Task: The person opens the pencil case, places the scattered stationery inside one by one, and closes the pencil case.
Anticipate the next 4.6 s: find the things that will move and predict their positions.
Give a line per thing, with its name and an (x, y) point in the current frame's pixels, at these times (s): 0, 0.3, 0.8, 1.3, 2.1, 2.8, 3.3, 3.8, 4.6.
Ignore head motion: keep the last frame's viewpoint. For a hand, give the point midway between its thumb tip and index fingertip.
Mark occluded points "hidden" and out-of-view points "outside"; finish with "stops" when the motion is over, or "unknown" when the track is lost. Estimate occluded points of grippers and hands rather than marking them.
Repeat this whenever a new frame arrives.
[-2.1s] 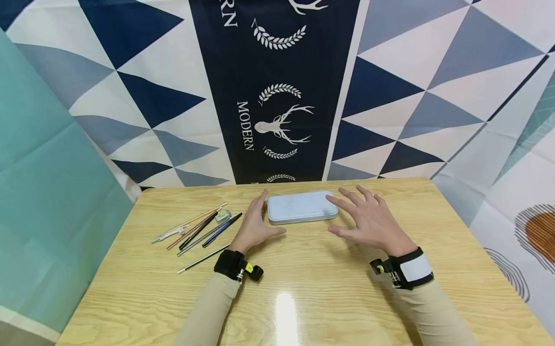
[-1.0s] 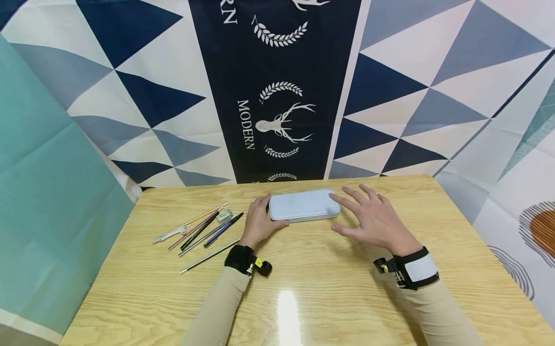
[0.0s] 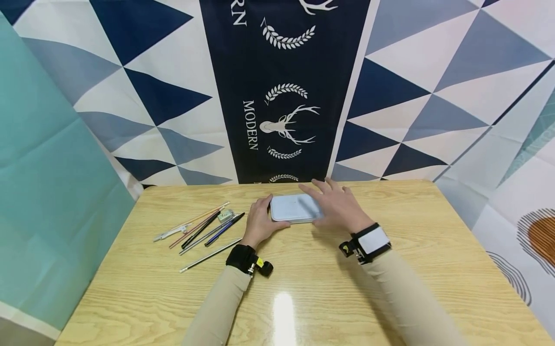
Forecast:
right hand: (315, 203) (312, 207) (311, 206) (307, 204) (305, 204) (306, 200) (306, 202) (304, 206) (307, 207)

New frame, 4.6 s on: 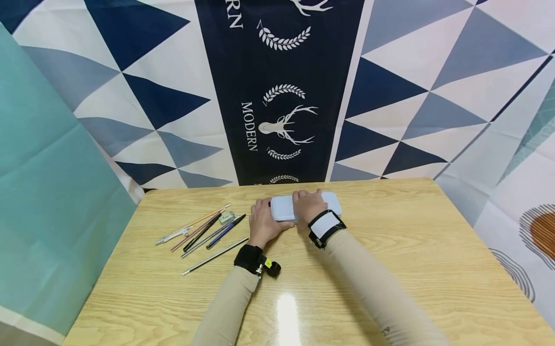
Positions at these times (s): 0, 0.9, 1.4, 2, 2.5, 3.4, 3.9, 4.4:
light blue hinged pencil case: (305, 207) (304, 206) (304, 203) (303, 200) (301, 197) stops
right hand: (307, 207) (312, 204) (316, 187) (314, 179) (313, 172) (309, 174) (312, 172) (332, 170)

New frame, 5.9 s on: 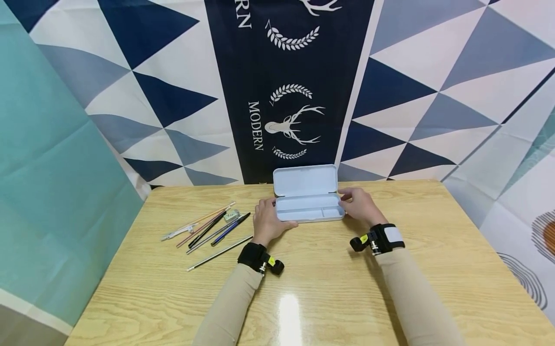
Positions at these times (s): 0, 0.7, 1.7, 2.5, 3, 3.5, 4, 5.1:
left hand: (295, 211) (295, 211) (295, 211) (294, 205) (291, 196) (278, 198) (255, 198) (206, 203)

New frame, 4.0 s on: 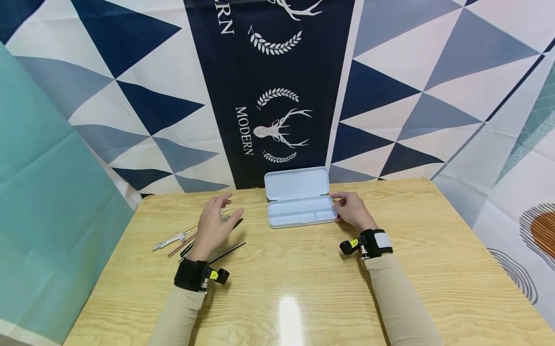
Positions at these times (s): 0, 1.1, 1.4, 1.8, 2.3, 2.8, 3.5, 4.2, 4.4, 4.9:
light wooden pencil: (190, 228) (190, 228) (190, 228) (190, 228) (200, 220) stops
left hand: (246, 203) (197, 209) (191, 218) (189, 224) (189, 230) stops

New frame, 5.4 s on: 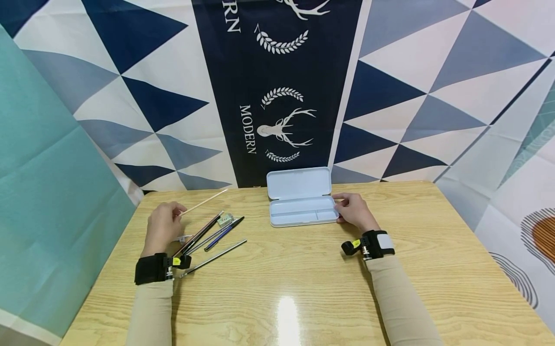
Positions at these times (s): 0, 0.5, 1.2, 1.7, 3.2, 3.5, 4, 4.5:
light wooden pencil: (204, 202) (208, 200) (215, 192) (225, 195) (262, 199) (267, 200) (276, 202) (284, 203)
left hand: (191, 215) (194, 213) (199, 204) (209, 206) (247, 206) (253, 206) (262, 206) (270, 205)

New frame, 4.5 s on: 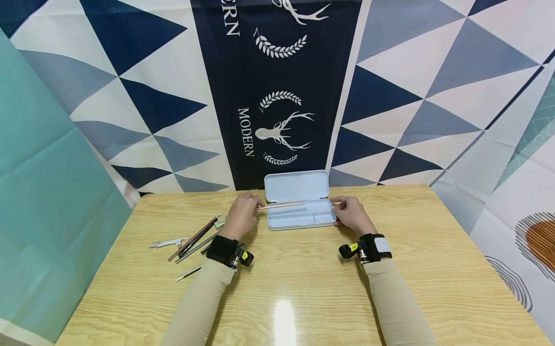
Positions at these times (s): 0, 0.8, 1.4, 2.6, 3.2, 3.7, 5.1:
light wooden pencil: (282, 206) (295, 207) (301, 207) (304, 212) (303, 214) hidden hidden
left hand: (268, 207) (280, 209) (287, 209) (291, 212) (291, 213) (291, 215) (294, 206)

